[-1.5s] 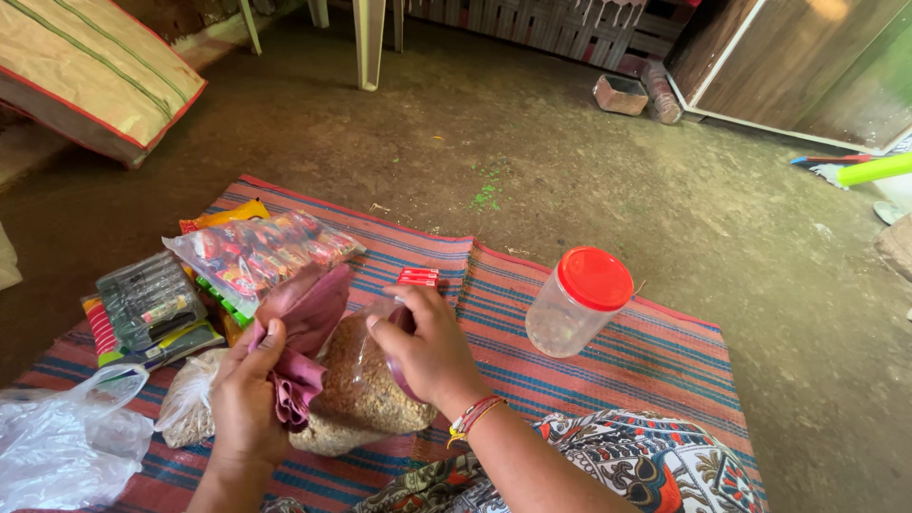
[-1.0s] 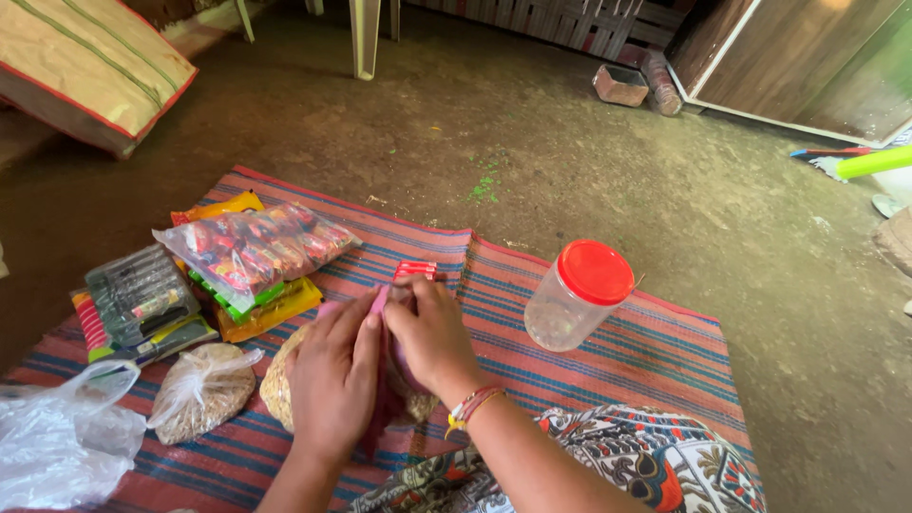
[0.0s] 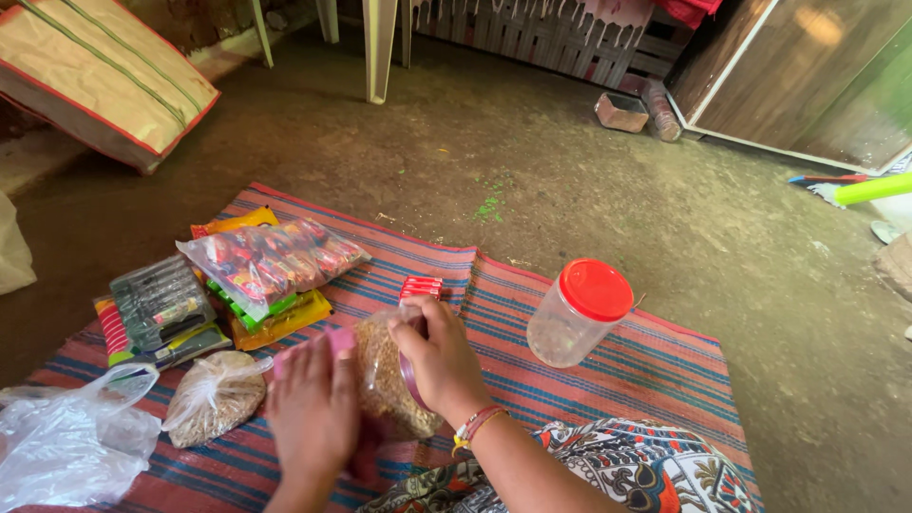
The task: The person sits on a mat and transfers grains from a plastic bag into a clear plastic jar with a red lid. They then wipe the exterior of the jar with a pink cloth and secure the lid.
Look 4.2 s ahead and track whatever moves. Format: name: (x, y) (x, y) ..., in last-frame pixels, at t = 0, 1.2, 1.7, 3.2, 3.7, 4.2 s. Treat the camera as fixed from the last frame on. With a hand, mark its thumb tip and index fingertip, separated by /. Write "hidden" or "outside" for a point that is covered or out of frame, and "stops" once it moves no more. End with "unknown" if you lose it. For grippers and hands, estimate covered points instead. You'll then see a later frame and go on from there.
clear jar of grain with maroon lid: (376, 376) (372, 368) (348, 378) (339, 381) (374, 381) (349, 383)
pink cloth: (335, 373) (316, 399) (407, 316) (395, 407) (323, 401) (367, 400)
left hand: (341, 352)/(317, 331) (298, 341)/(292, 358) (403, 322)/(396, 300) (393, 338)/(388, 304) (315, 338)/(319, 331) (354, 331)/(351, 316)
right hand: (394, 323)/(406, 306) (405, 310)/(410, 306) (420, 304)/(418, 305) (405, 322)/(404, 292) (394, 328)/(399, 291) (401, 325)/(406, 289)

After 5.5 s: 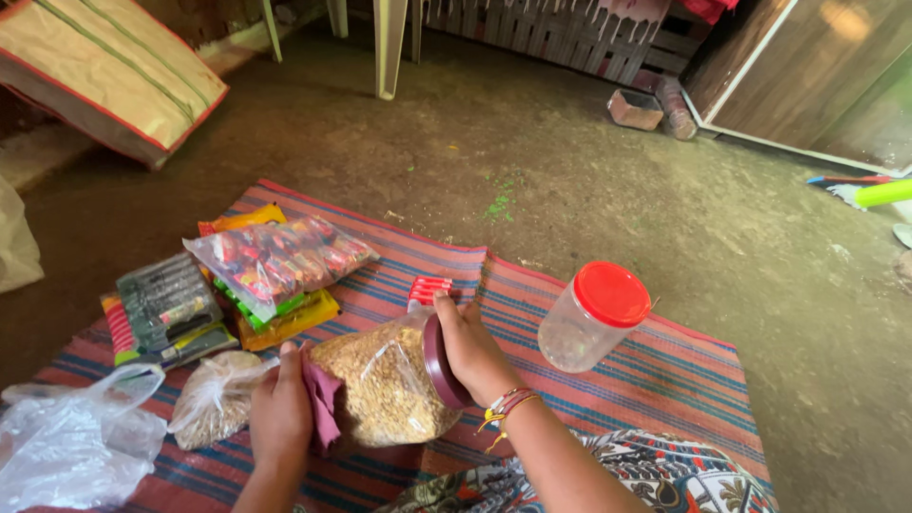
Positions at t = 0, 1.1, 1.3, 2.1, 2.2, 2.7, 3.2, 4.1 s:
clear jar of grain with maroon lid: (388, 380) (352, 370) (350, 368) (354, 359) (350, 366) (363, 368) (355, 369) (366, 363)
pink cloth: (322, 399) (376, 282) (397, 365) (400, 326) (404, 312) (403, 342) (386, 335) (344, 350)
left hand: (285, 346)/(300, 363) (416, 309)/(400, 277) (381, 273)/(373, 251) (419, 366)/(398, 316) (413, 340)/(397, 295) (418, 250)/(402, 260) (417, 373)/(383, 323) (347, 291)/(349, 284)
right hand: (442, 295)/(452, 306) (421, 298)/(426, 296) (404, 316)/(407, 294) (427, 292)/(425, 290) (423, 295)/(419, 289) (412, 307)/(414, 281) (422, 300)/(417, 289) (391, 306)/(408, 292)

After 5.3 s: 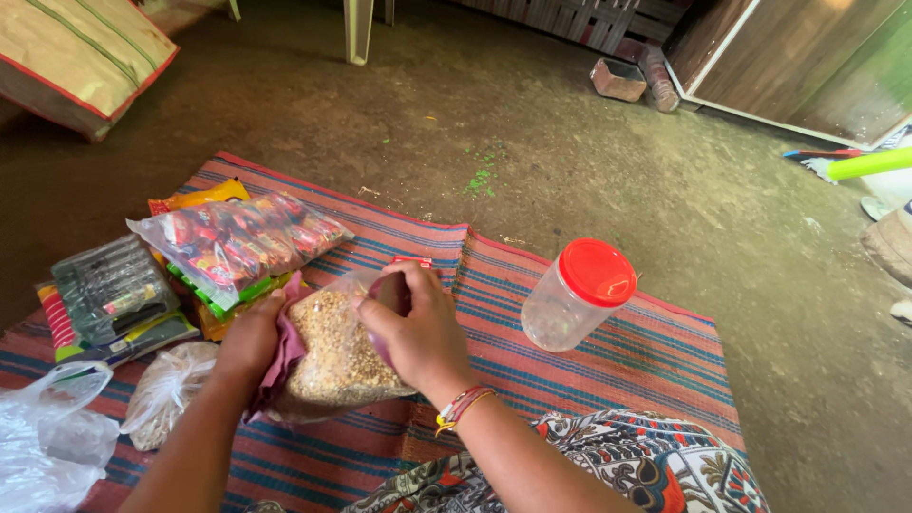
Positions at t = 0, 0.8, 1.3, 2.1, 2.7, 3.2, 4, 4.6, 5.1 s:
pink cloth: (282, 353) (355, 346) (283, 360) (352, 326) (278, 370) (289, 353) (305, 372) (306, 355) (321, 349)
left hand: (277, 299)/(286, 297) (328, 328)/(324, 304) (283, 302)/(288, 309) (349, 332)/(338, 302) (287, 294)/(296, 306) (275, 348)/(252, 325) (306, 294)/(302, 290) (297, 340)/(273, 315) (286, 329)/(265, 324)
right hand: (359, 302)/(385, 279) (365, 303)/(396, 283) (362, 310)/(388, 288) (371, 307)/(399, 285) (365, 308)/(393, 285) (366, 311)/(394, 290) (368, 307)/(396, 290) (365, 313)/(392, 290) (366, 307)/(404, 288)

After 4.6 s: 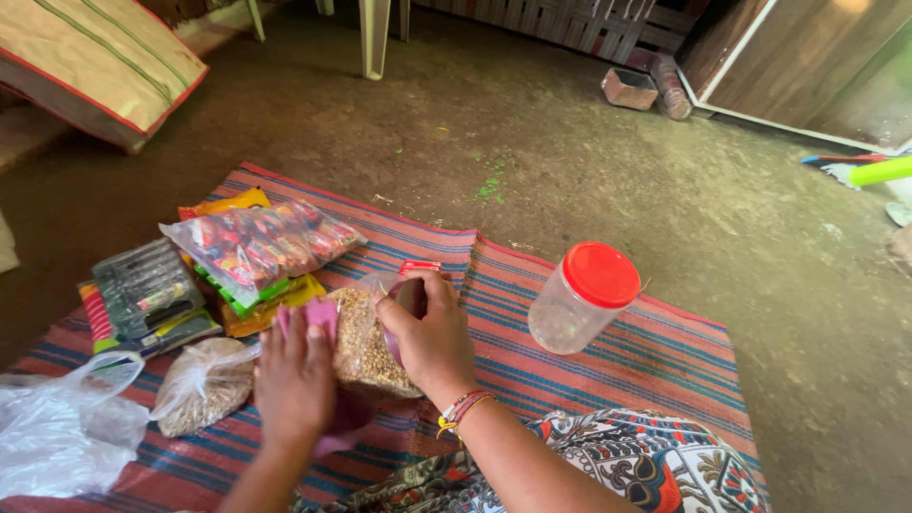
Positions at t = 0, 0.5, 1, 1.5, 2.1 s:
clear jar of grain with maroon lid: (363, 339) (361, 328) (357, 335) (336, 343) (340, 328)
pink cloth: (325, 342) (339, 336) (320, 385) (371, 329) (307, 296)
left hand: (317, 327)/(296, 305) (308, 316)/(289, 313) (255, 342)/(285, 355) (418, 348)/(369, 308) (310, 303)/(308, 265)
right hand: (378, 299)/(404, 280) (379, 295)/(415, 279) (390, 286)/(415, 281) (402, 292)/(405, 270) (357, 324)/(380, 287)

